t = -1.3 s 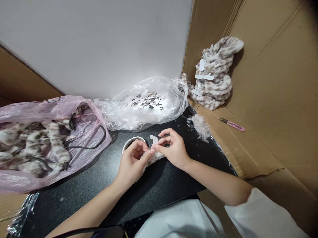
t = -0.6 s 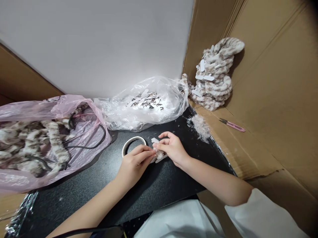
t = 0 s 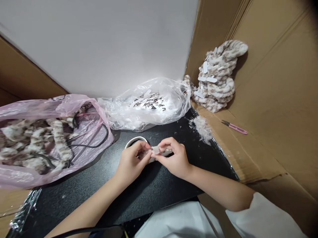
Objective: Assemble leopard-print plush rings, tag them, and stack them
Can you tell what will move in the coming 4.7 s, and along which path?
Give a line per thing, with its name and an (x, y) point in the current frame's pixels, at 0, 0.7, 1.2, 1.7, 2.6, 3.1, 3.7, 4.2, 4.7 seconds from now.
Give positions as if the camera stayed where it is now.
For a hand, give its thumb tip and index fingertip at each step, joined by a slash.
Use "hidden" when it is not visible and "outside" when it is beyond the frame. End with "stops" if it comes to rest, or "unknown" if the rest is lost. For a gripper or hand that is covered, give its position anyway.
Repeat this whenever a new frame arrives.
leopard-print plush band: (155, 155) (139, 167) (138, 169) (137, 170) (159, 165) (156, 161) (158, 160) (160, 159) (149, 159)
small white tag: (156, 150) (155, 158) (152, 161) (152, 160) (162, 166) (160, 166) (157, 149) (159, 146) (157, 149)
left hand: (152, 152)/(151, 151) (153, 156)/(154, 153) (152, 152)/(151, 151) (152, 154)/(149, 156) (156, 177)/(166, 175) (156, 184)/(165, 179) (156, 165)/(159, 169) (155, 165)/(160, 164) (156, 158)/(153, 158)
right hand: (152, 155)/(159, 148) (156, 158)/(153, 161) (156, 159)/(150, 163) (155, 159)/(152, 162) (152, 151)/(151, 161) (152, 164)/(153, 150) (153, 155)/(161, 145) (154, 152)/(163, 144) (155, 153)/(159, 154)

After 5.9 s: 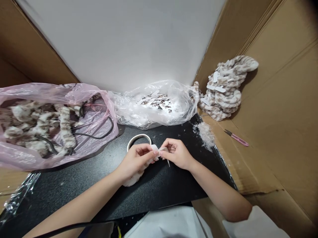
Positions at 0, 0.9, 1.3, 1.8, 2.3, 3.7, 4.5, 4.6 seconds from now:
leopard-print plush band: (143, 168) (145, 167) (143, 173) (142, 173) (142, 172) (145, 172) (142, 176) (141, 178)
small white tag: (166, 159) (173, 160) (165, 151) (163, 159) (169, 162) (176, 159) stops
left hand: (159, 151)/(157, 156) (160, 157)/(158, 157) (162, 153)/(157, 159) (159, 149)/(159, 154) (158, 149)/(157, 155) (160, 157)/(160, 159) (158, 165)/(163, 165) (158, 166)/(163, 165)

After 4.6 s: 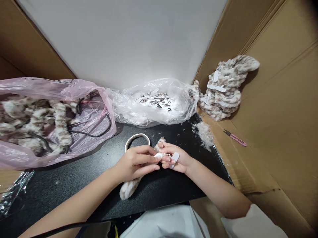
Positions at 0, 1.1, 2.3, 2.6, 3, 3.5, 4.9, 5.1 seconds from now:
leopard-print plush band: (139, 177) (140, 174) (142, 155) (150, 150) (161, 143) (148, 155) (149, 156) (151, 156)
small white tag: (174, 160) (170, 150) (149, 142) (139, 139) (138, 129) (150, 133) (159, 142) (158, 140)
left hand: (156, 165)/(161, 164) (158, 162)/(150, 163) (145, 143)/(142, 141) (129, 132)/(128, 138) (128, 126)/(135, 125) (142, 139)/(143, 138) (153, 150)/(156, 144) (152, 148)/(154, 142)
right hand: (158, 152)/(161, 148) (168, 141)/(167, 142) (147, 163)/(132, 169) (170, 128)/(166, 131) (200, 114)/(194, 118) (156, 148)/(157, 157) (157, 147)/(155, 153) (159, 144)/(160, 146)

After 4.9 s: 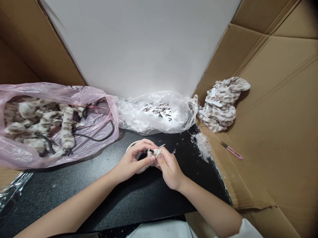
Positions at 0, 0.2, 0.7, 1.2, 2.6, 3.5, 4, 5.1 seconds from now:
leopard-print plush band: (150, 163) (151, 163) (150, 165) (147, 164) (158, 171) (162, 173) (158, 171) (160, 156)
small white tag: (160, 149) (159, 148) (160, 146) hidden hidden (145, 172) (141, 177) (145, 169)
pink thread snips: (232, 151) (232, 151) (232, 151) (232, 151) (232, 151) (232, 151) (232, 151) (214, 141)
left hand: (154, 157)/(157, 152) (153, 155)/(155, 149) (152, 155)/(158, 149) (138, 138)/(139, 139) (152, 153)/(149, 159) (152, 159)/(149, 165) (154, 164)/(149, 170) (155, 157)/(152, 151)
right hand: (158, 154)/(155, 161) (160, 151)/(161, 154) (158, 152)/(161, 152) (155, 156)/(154, 162) (147, 162)/(151, 156) (158, 157)/(156, 158) (159, 152)/(158, 153) (215, 140)/(211, 137)

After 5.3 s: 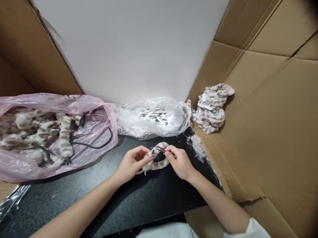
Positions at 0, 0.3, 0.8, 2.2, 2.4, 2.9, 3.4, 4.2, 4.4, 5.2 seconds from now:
leopard-print plush band: (158, 157) (154, 155) (155, 157) (156, 156) (156, 156) (156, 156) (156, 156) (156, 154) (155, 155) (158, 171)
small white tag: (145, 171) (143, 171) (141, 172) (141, 172) (141, 173) (141, 172) (141, 172) (140, 168) (139, 167) (141, 174)
pink thread snips: (164, 151) (159, 153) (158, 157) (158, 157) (158, 157) (158, 157) (158, 157) (183, 139) (216, 144) (221, 152)
left hand: (154, 157)/(152, 156) (152, 155)/(150, 156) (152, 156)/(151, 158) (152, 157)/(151, 159) (152, 158)/(151, 159) (152, 157)/(151, 158) (152, 157)/(152, 158) (152, 155)/(149, 156) (151, 153)/(148, 153) (153, 165)/(152, 155)
right hand: (165, 152)/(165, 157) (160, 155)/(162, 160) (157, 158)/(159, 163) (157, 159)/(159, 164) (156, 158)/(159, 164) (157, 159)/(157, 163) (156, 159)/(158, 164) (182, 141)/(181, 139) (213, 144)/(214, 145) (150, 159)/(149, 160)

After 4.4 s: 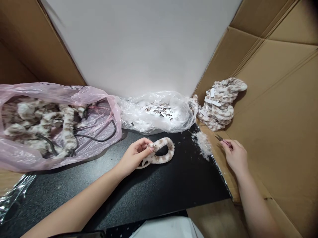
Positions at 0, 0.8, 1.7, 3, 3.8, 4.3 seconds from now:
leopard-print plush band: (160, 151) (163, 166) (158, 164) (100, 127) (145, 141) (145, 146)
small white tag: (144, 162) (146, 169) (142, 170) hidden hidden hidden
pink thread snips: (224, 141) (229, 151) stops
left hand: (156, 148)/(153, 148) (159, 161)/(157, 151) (156, 153)/(147, 153) (119, 162)/(121, 146) (149, 164)/(148, 164) (147, 169)/(146, 170)
right hand: (220, 141)/(220, 143) (155, 154)/(154, 155) (157, 152)/(156, 150) (150, 161)/(147, 162) (149, 160)/(154, 158) (148, 165)/(154, 157)

